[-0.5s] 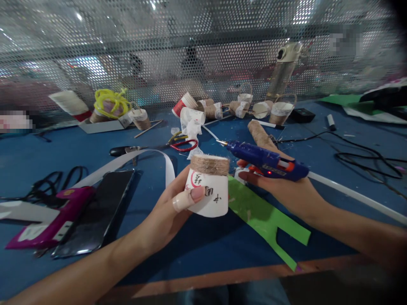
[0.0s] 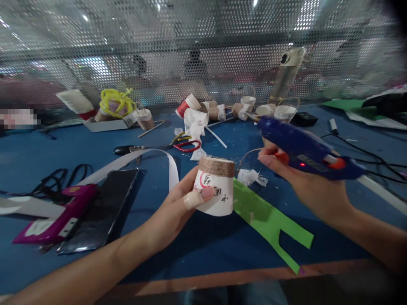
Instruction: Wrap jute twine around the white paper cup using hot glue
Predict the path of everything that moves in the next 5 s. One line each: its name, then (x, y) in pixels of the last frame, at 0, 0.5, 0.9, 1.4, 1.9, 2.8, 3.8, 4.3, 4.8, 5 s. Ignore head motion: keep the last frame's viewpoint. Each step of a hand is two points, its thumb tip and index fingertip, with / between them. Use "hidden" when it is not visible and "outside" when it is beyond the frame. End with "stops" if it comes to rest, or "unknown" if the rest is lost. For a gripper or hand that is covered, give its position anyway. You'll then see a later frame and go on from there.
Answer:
white paper cup wrapped with twine: (215, 186) (211, 185) (212, 194) (207, 188) (199, 184) (200, 184) (202, 182) stops
blue hot glue gun: (305, 151) (307, 163) (322, 162) (296, 178) (288, 182) (293, 198) (296, 206) (296, 207) stops
left hand: (213, 186)/(221, 167) (211, 177)/(211, 153) (220, 203)/(215, 161) (211, 193)/(206, 154) (203, 188)/(198, 150) (206, 191)/(198, 151) (218, 196)/(201, 153) (221, 192)/(201, 152) stops
right hand: (259, 154)/(266, 154) (262, 165)/(269, 159) (271, 158)/(279, 160) (256, 190)/(259, 182) (255, 187)/(269, 193) (259, 198)/(277, 198) (260, 204)/(276, 202) (262, 203)/(277, 202) (265, 202)/(278, 201) (265, 198)/(279, 199)

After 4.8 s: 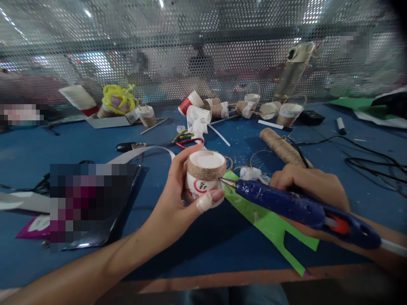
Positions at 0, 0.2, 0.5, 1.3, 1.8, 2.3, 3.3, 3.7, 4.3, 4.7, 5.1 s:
white paper cup wrapped with twine: (206, 179) (206, 180) (204, 179) (205, 181) (205, 182) (204, 183) (206, 186) (209, 189) (217, 185) stops
blue hot glue gun: (300, 210) (300, 210) (299, 205) (300, 205) (299, 208) (300, 208) (305, 209) (308, 176) (281, 186) (285, 180) (286, 181)
left hand: (225, 190)/(203, 150) (223, 189)/(204, 150) (219, 188)/(204, 148) (215, 187)/(205, 147) (215, 188)/(206, 148) (212, 189)/(206, 148) (208, 189)/(209, 151) (213, 197)/(209, 153) (237, 191)/(218, 159) (238, 192)/(218, 158) (234, 190)/(216, 157)
right hand: (269, 201)/(283, 202) (270, 198)/(285, 200) (270, 197)/(285, 197) (272, 194)/(288, 198) (272, 197)/(287, 200) (272, 197)/(287, 200) (273, 197)/(288, 201) (270, 175)/(286, 182) (239, 212)/(250, 185) (243, 190)/(249, 183) (241, 200)/(250, 180)

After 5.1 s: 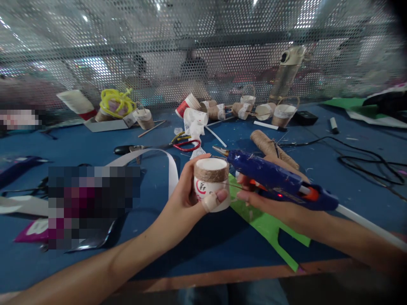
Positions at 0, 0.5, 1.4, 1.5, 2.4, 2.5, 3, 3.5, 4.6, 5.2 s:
white paper cup wrapped with twine: (212, 185) (214, 187) (219, 193) (219, 193) (219, 193) (219, 192) (218, 191) (205, 180) (201, 178) (201, 182)
blue hot glue gun: (277, 180) (278, 168) (271, 166) (271, 166) (270, 170) (270, 170) (270, 172) (272, 178) (328, 153) (288, 191)
left hand: (228, 190)/(212, 158) (231, 194)/(215, 162) (234, 199)/(221, 168) (234, 199)/(222, 169) (238, 197)/(220, 162) (234, 196)/(217, 161) (236, 194)/(221, 161) (214, 176)/(209, 158) (200, 171)/(204, 151) (201, 180)/(200, 153)
right hand: (236, 200)/(244, 180) (238, 185)/(248, 185) (234, 186)/(246, 179) (234, 186)/(248, 178) unknown

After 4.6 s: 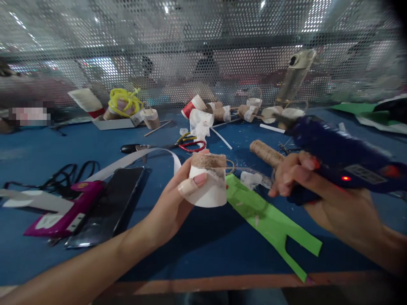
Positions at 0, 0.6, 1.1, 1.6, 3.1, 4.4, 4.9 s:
blue hot glue gun: (343, 159) (298, 197) (301, 214) (301, 214) (303, 213) (299, 203) (304, 210)
left hand: (207, 172)/(211, 152) (208, 182)/(207, 154) (219, 189)/(205, 156) (220, 188)/(205, 155) (212, 187)/(209, 151) (206, 184)/(206, 154) (206, 187)/(206, 159)
right hand: (284, 168)/(292, 179) (262, 197)/(281, 201) (271, 201)/(284, 204) (269, 198)/(287, 203) (273, 199)/(288, 204) (274, 193)/(287, 200) (274, 197)/(290, 204)

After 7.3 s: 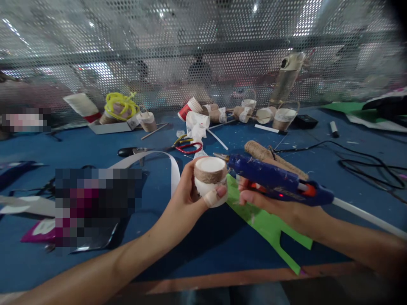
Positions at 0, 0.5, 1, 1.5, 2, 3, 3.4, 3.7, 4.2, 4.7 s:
white paper cup wrapped with twine: (211, 181) (211, 183) (215, 189) (218, 192) (220, 194) (220, 194) (220, 194) (220, 194) (210, 187) (204, 185)
blue hot glue gun: (277, 180) (280, 178) (275, 169) (275, 168) (275, 169) (271, 171) (271, 173) (271, 174) (276, 176) (292, 193)
left hand: (226, 185)/(213, 162) (225, 185)/(210, 160) (230, 191)/(214, 163) (228, 194)/(217, 166) (231, 196)/(220, 168) (238, 198)/(222, 164) (233, 200)/(222, 170) (237, 203)/(224, 170) (220, 189)/(213, 165) (207, 186)/(208, 162)
right hand: (237, 202)/(244, 189) (241, 186)/(250, 184) (239, 181)/(246, 186) (237, 180)/(246, 185) (238, 182)/(246, 182) (235, 186)/(247, 181) (238, 183)/(248, 182) (237, 185)/(249, 182) (240, 190)/(253, 185) (259, 195)/(274, 198)

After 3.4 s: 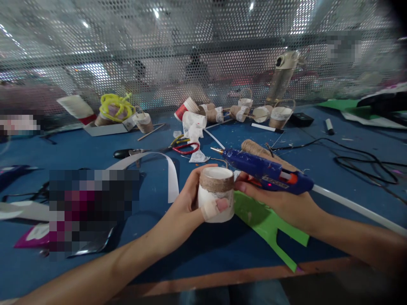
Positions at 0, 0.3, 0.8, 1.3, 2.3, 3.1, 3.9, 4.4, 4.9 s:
white paper cup wrapped with twine: (216, 194) (216, 194) (207, 187) (199, 186) (198, 184) (199, 184) (217, 178) (215, 185) (219, 187)
blue hot glue gun: (266, 172) (266, 173) (271, 175) (288, 191) (285, 195) (279, 188) (278, 170) (267, 160) (262, 160)
left hand: (229, 200)/(219, 170) (233, 202)/(221, 170) (216, 189)/(209, 165) (202, 187)/(204, 162) (200, 188)/(199, 160) (204, 184)/(203, 160) (227, 178)/(215, 158) (222, 184)/(218, 165) (226, 184)/(223, 167)
right hand: (234, 183)/(244, 182) (233, 184)/(245, 182) (236, 189)/(249, 184) (255, 194)/(270, 197) (257, 195)/(276, 196) (254, 189)/(275, 192) (246, 177)/(250, 172) (238, 174)/(244, 180) (236, 175)/(242, 180)

